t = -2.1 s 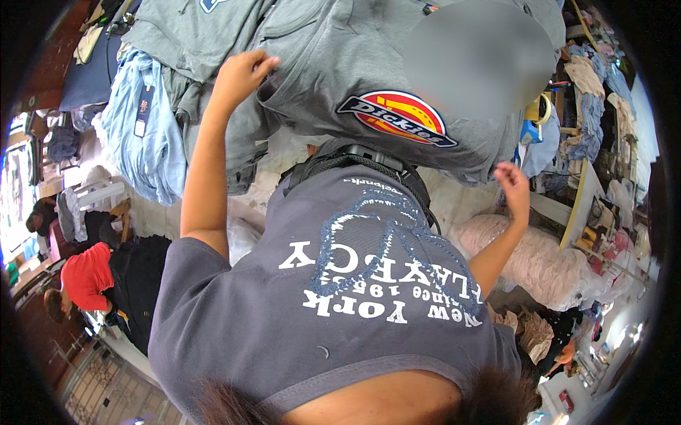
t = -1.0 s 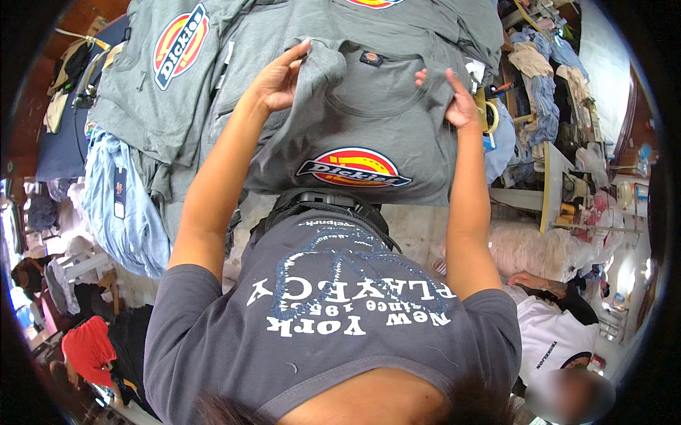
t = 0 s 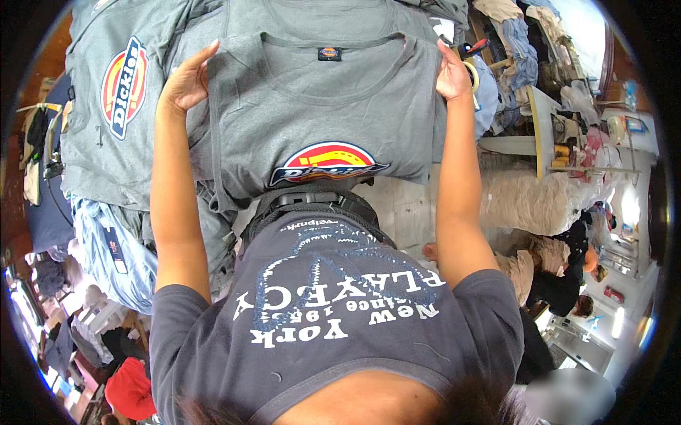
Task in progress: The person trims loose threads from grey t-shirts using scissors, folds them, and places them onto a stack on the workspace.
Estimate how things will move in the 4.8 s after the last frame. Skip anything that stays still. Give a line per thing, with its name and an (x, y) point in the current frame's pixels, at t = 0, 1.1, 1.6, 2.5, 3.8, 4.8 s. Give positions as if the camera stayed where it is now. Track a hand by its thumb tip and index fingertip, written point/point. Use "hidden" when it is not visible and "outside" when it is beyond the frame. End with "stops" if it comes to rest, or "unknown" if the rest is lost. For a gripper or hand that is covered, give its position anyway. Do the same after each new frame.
left hand: (211, 41)/(220, 46) (265, 69)/(255, 52) (250, 31)/(233, 19) (195, 99)/(187, 98) (182, 198)/(174, 192) (259, 53)/(258, 26)
right hand: (439, 44)/(424, 39) (386, 41)/(397, 37) (393, 36)/(401, 34) (440, 83)/(445, 76) (432, 174)/(435, 172) (382, 69)/(393, 47)

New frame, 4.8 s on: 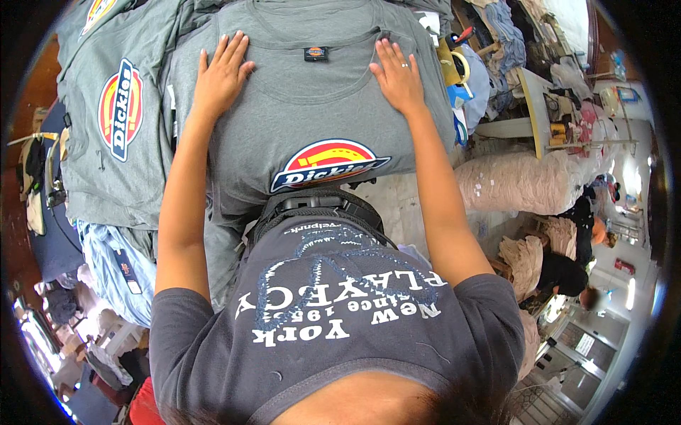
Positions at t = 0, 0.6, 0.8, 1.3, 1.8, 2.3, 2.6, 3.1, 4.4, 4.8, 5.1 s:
grey Dickies t-shirt: (314, 122) (312, 123) (313, 121) (315, 122) (314, 117) (312, 118) (311, 116) (330, 105) hidden hidden (311, 80)
left hand: (252, 64)/(248, 37) (220, 39)/(204, 44) (219, 37)/(201, 47) (215, 39)/(197, 44) (201, 79)/(199, 86) (173, 45)/(210, 49) (169, 50)/(209, 51) (347, 143)/(347, 102) unknown
right hand: (374, 67)/(382, 44) (371, 33)/(377, 24) (375, 24)/(382, 22) (384, 25)/(391, 23) (404, 56)/(404, 56) (417, 15)/(395, 29) (423, 17)/(395, 32) (397, 119)/(344, 85) unknown

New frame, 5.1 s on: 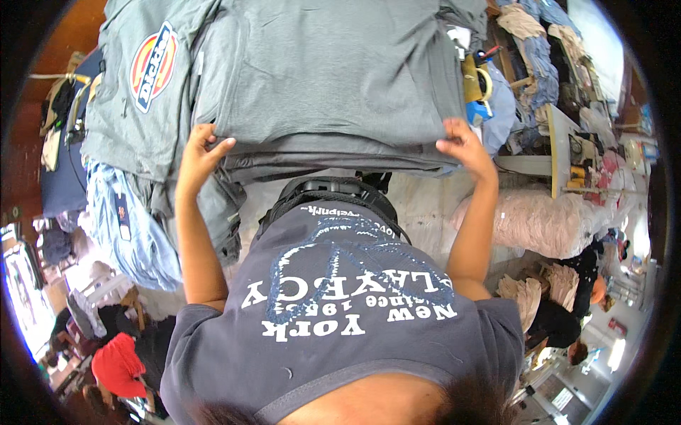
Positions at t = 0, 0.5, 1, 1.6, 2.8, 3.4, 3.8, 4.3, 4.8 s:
grey Dickies t-shirt: (335, 69) (329, 82) (333, 87) (332, 100) (325, 86) (320, 95) (328, 94) (362, 95) (342, 151)
left hand: (229, 137)/(218, 125) (223, 139)/(227, 141) (213, 139)/(221, 141) (218, 184)/(223, 182) (199, 48)/(198, 39) (197, 51)/(195, 46) (216, 41)/(202, 42) (176, 77)/(172, 69) (161, 136)/(165, 113)
right hand: (443, 146)/(447, 129) (440, 152)/(439, 153) (438, 147)/(437, 155) (428, 179)/(425, 181) (448, 56)/(446, 42) (464, 95)/(464, 93) (419, 171)/(430, 179) (534, 260)/(537, 227) (546, 88)/(528, 71)

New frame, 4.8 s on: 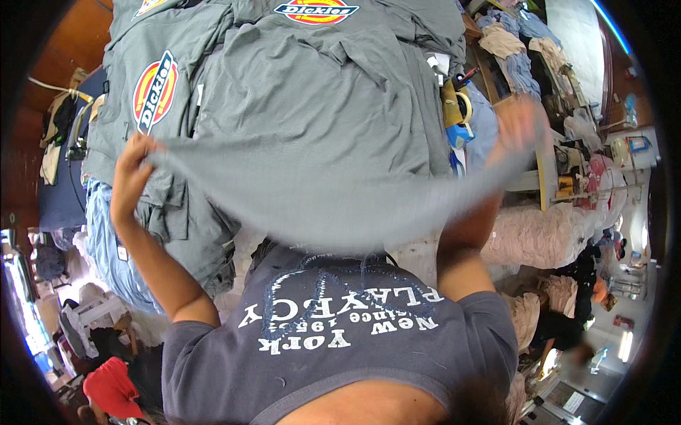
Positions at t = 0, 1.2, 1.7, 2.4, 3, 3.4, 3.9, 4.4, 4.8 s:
grey Dickies t-shirt: (330, 181) (282, 112) (203, 112) (168, 121) (170, 177) stops
right hand: (518, 101)/(498, 88) (558, 19)/(539, 4) outside outside (311, 76)/(304, 73) (308, 85)/(302, 82) stops

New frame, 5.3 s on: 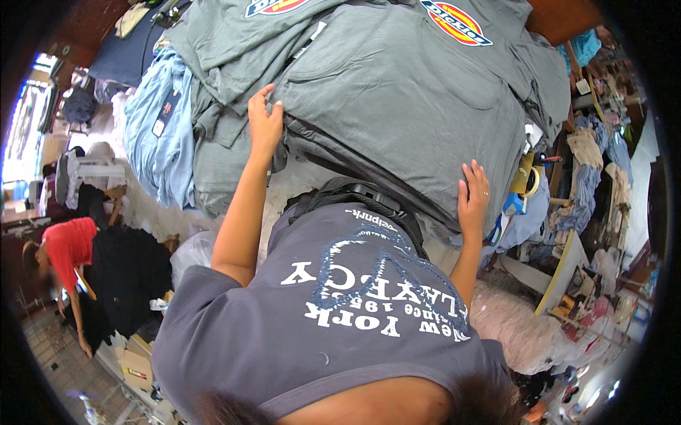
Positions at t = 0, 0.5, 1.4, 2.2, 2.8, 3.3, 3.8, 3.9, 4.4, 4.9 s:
grey t-shirt: (399, 117) (399, 117) (399, 117) (399, 117) (399, 117) (399, 117) (413, 122) (411, 125) (468, 50) (406, 116)
folded grey fabric bundle with label: (221, 170) (221, 170) (210, 123) (515, 224) (572, 91) (547, 109) (547, 109) (547, 109) hidden hidden
left hand: (277, 106)/(272, 91) (271, 95)/(263, 82) (161, 91)/(163, 77) (404, 79)/(409, 60) (401, 98)/(412, 79) (393, 94)/(403, 75) (312, 86)/(307, 77) (298, 91)/(292, 83) unknown
right hand: (463, 183)/(465, 166) (467, 199)/(472, 182) (430, 164)/(425, 150) (556, 243)/(549, 225) (614, 115)/(612, 122) (512, 74)/(517, 71) (473, 229)/(482, 225) (466, 233)/(477, 232) unknown

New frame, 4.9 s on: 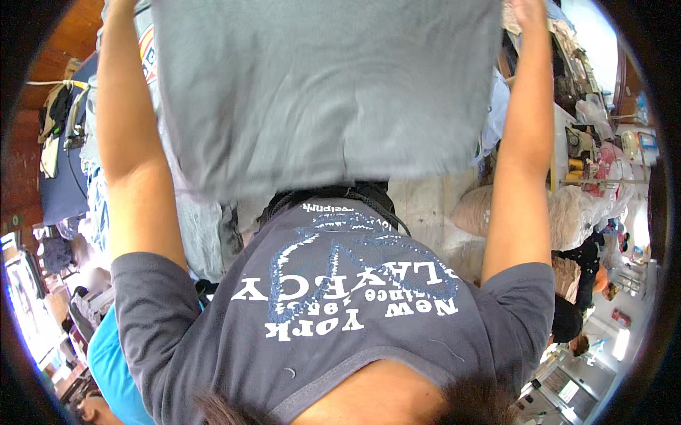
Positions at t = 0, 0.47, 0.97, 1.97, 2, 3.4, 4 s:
grey t-shirt: (325, 90) (341, 87) (329, 79) (303, 76) (301, 77) (300, 66) (309, 72)
blue-handled scissors: hidden hidden hidden (467, 132) (467, 131) (381, 123) (392, 160)
right hand: outside (453, 126)/(457, 115) (452, 141)/(452, 129) (464, 142)/(470, 130) (465, 143)/(470, 130) (383, 139)/(382, 112) (397, 186)/(405, 157)

